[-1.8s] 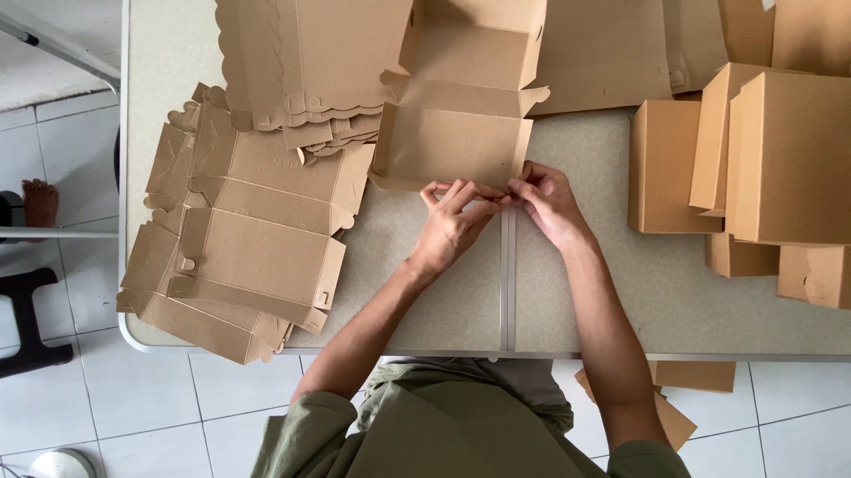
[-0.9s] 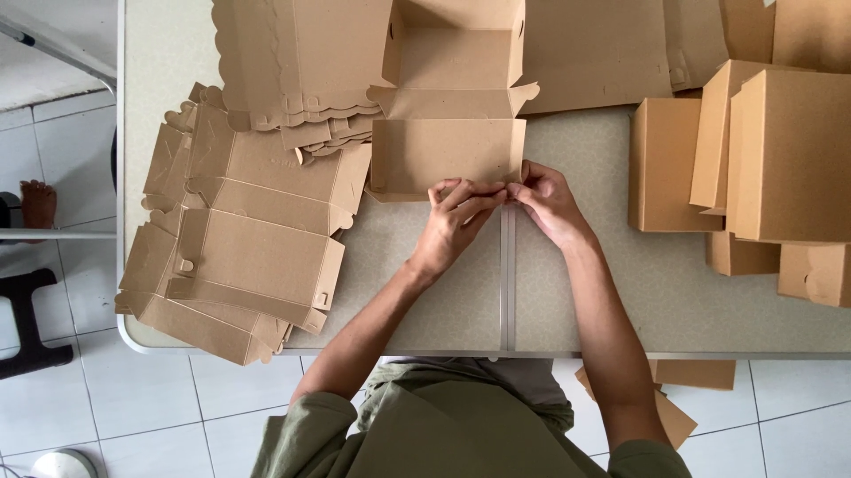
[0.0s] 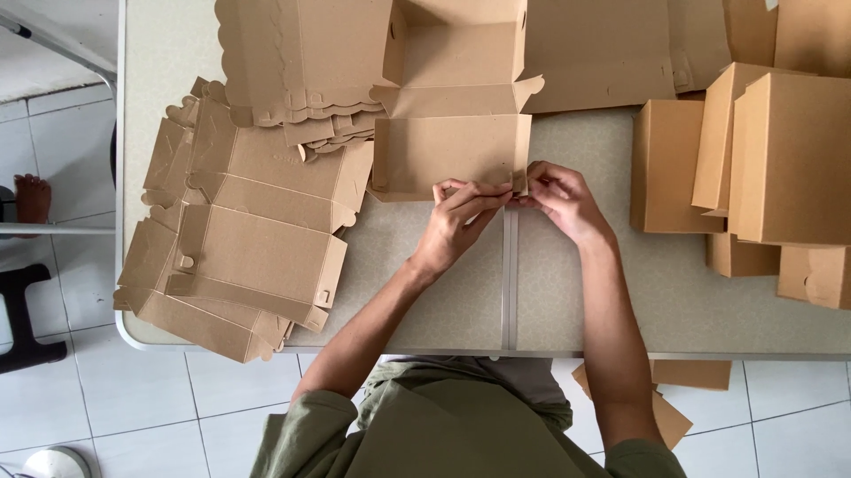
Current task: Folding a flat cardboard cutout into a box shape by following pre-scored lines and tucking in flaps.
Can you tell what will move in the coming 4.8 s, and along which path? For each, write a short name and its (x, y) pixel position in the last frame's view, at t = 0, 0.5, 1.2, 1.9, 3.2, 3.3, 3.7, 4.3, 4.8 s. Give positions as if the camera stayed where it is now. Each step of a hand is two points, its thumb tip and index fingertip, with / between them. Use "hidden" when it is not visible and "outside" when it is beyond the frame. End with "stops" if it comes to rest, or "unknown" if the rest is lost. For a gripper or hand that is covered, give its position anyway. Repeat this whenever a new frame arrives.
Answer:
brown cardboard box with hinged lid: (453, 100) (455, 102) (455, 101) (450, 99) (444, 103) (444, 103) (442, 100) (440, 102) (485, 129)
left hand: (502, 202)/(509, 202) (501, 201)/(510, 199) (503, 203)/(510, 198) (501, 201)/(510, 196) (498, 200)/(505, 193) (497, 201)/(504, 194) (497, 201)/(506, 188) (505, 212)/(505, 194) (507, 211)/(491, 212)
right hand: (526, 184)/(524, 187) (525, 182)/(523, 187) (513, 184)/(521, 190) (510, 182)/(517, 187) (509, 186)/(510, 187) (507, 188)/(508, 190) (504, 182)/(507, 180) (497, 186)/(508, 178) (567, 148)/(571, 143)

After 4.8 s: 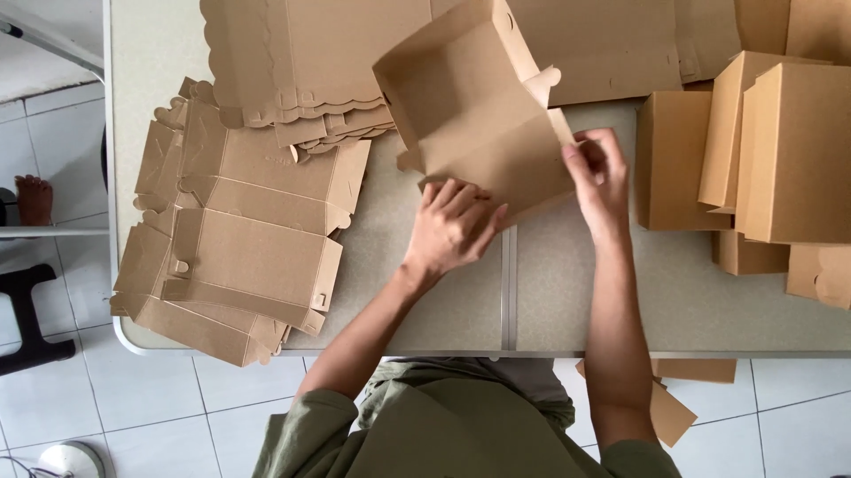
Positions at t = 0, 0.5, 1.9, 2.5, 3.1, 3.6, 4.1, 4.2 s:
brown cardboard box with hinged lid: (481, 126) (502, 128) (446, 208) (448, 200) (450, 197) (448, 197) (456, 199) (456, 198)
left hand: (504, 211)/(489, 212) (476, 238)/(477, 204) (548, 172)/(543, 163) (542, 133)/(529, 137) (518, 131)/(505, 135) (516, 154)/(517, 145) (532, 153)/(534, 143) (540, 154)/(543, 134)
right hand: (566, 145)/(571, 139) (622, 128)/(609, 148) (550, 152)/(518, 153) (506, 183)/(514, 136) (545, 151)/(548, 162) (540, 145)/(536, 141) (546, 144)/(543, 147) (545, 146)/(546, 150)

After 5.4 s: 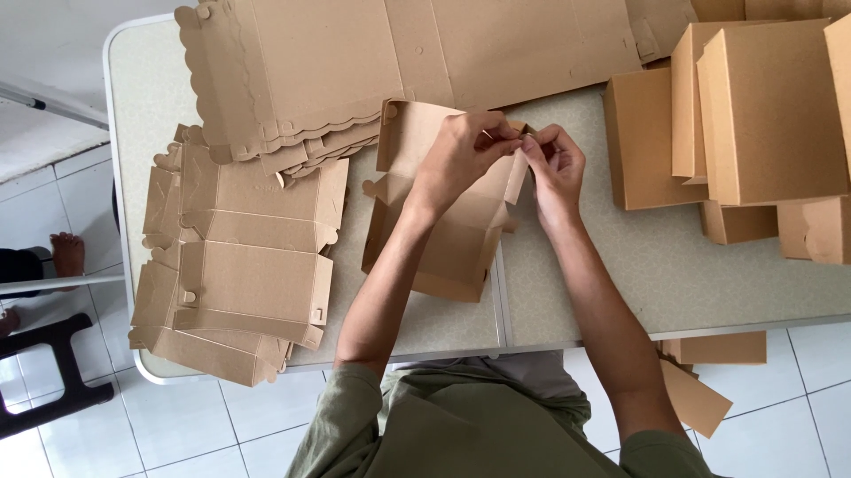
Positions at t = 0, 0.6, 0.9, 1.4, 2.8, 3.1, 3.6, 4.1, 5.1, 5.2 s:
brown cardboard box with hinged lid: (441, 202) (440, 196) (440, 192) (436, 182) (435, 174) (427, 168) (430, 166) (428, 166) (428, 186) (426, 187)
left hand: (515, 143)/(516, 138) (523, 152)/(520, 142) (527, 151)/(526, 141) (526, 153)/(524, 144) (530, 149)/(523, 144) (521, 144)/(516, 137) (527, 148)/(522, 143) (524, 148)/(522, 147) (528, 164)/(522, 153) (529, 159)/(516, 153)
right hand: (526, 137)/(530, 149) (525, 142)/(535, 152) (534, 138)/(543, 150) (530, 140)/(539, 153) (544, 136)/(536, 150) (531, 138)/(530, 144) (533, 142)/(536, 145) (531, 141)/(537, 149) (522, 152)/(524, 130) (514, 155)/(521, 128)

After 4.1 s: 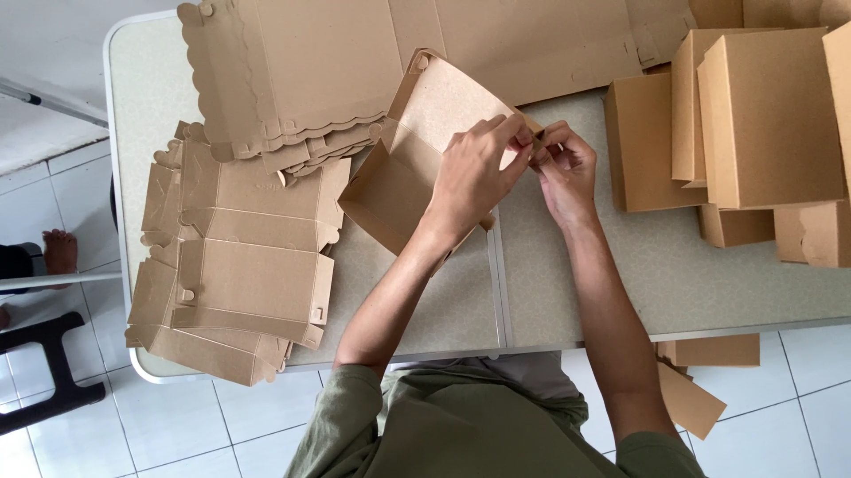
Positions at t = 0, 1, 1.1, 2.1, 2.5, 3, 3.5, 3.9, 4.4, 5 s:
brown cardboard box with hinged lid: (432, 165) (432, 185) (430, 186) (418, 188) (427, 195) (487, 145) (513, 197) (465, 179) (457, 219) (463, 218)
left hand: (529, 149)/(527, 147) (533, 164)/(527, 153) (534, 159)/(521, 153) (526, 128)/(506, 134) (530, 128)/(509, 142) (391, 70)/(300, 47) (489, 187)/(453, 117) (413, 140)/(393, 125) (377, 144)/(366, 168) (377, 154)/(380, 154)
right hand: (535, 142)/(540, 150) (526, 153)/(528, 130) (518, 155)/(525, 128) (472, 216)/(461, 216) (478, 207)/(465, 178) (542, 137)/(523, 124) (520, 146)/(517, 128) (501, 152)/(524, 135) (498, 202)/(503, 178) (511, 198)/(509, 175)

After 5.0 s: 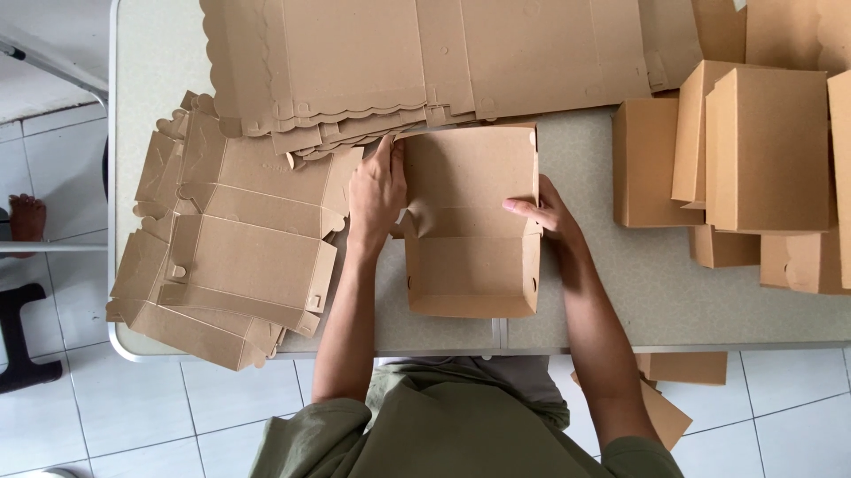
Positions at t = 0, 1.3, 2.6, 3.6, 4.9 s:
brown cardboard box with hinged lid: (472, 220) (478, 172) (502, 134) (491, 120) (498, 121)
left hand: (397, 148)/(398, 148) (406, 138)/(393, 146) (419, 140)/(419, 121) (409, 141)/(419, 119) (422, 145)/(437, 121)
right hand: (519, 205)/(519, 183) (517, 183)/(532, 141) (581, 154)/(566, 122) (582, 155)/(556, 122) (587, 138)/(560, 126)

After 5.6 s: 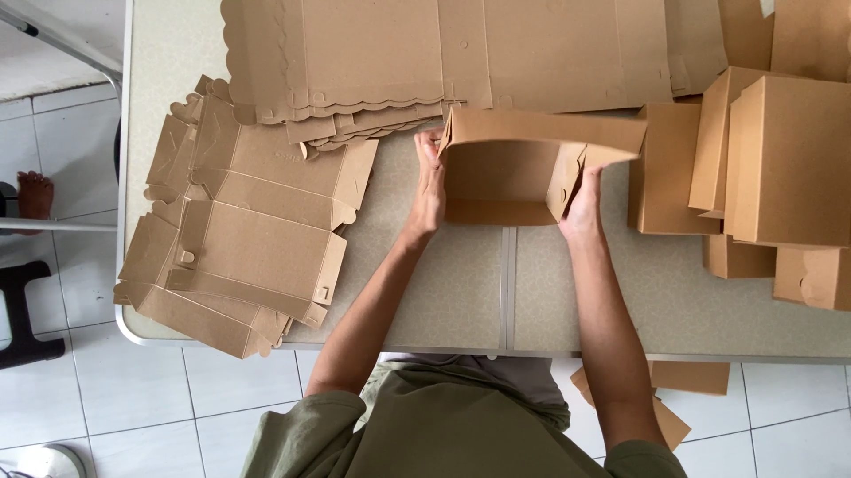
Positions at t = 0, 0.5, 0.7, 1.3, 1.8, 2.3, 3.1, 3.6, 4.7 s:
brown cardboard box with hinged lid: (519, 159) (522, 145) (518, 152) (497, 171) (510, 143) (511, 164) (497, 153) (501, 144) (501, 141)
left hand: (437, 151)/(456, 134) (430, 146)/(468, 120) (446, 161)/(438, 133) (404, 151)/(431, 110) (465, 157)/(427, 95) (439, 145)/(444, 109) (411, 135)/(422, 99) (440, 139)/(452, 127) (455, 167)/(434, 94)
right hand: (603, 156)/(581, 137) (595, 149)/(614, 132) (593, 145)/(616, 126) (567, 161)/(570, 127) (565, 158)/(570, 134) (576, 150)/(579, 133) (581, 155)/(570, 137) (548, 158)/(559, 109) (536, 183)/(552, 128)

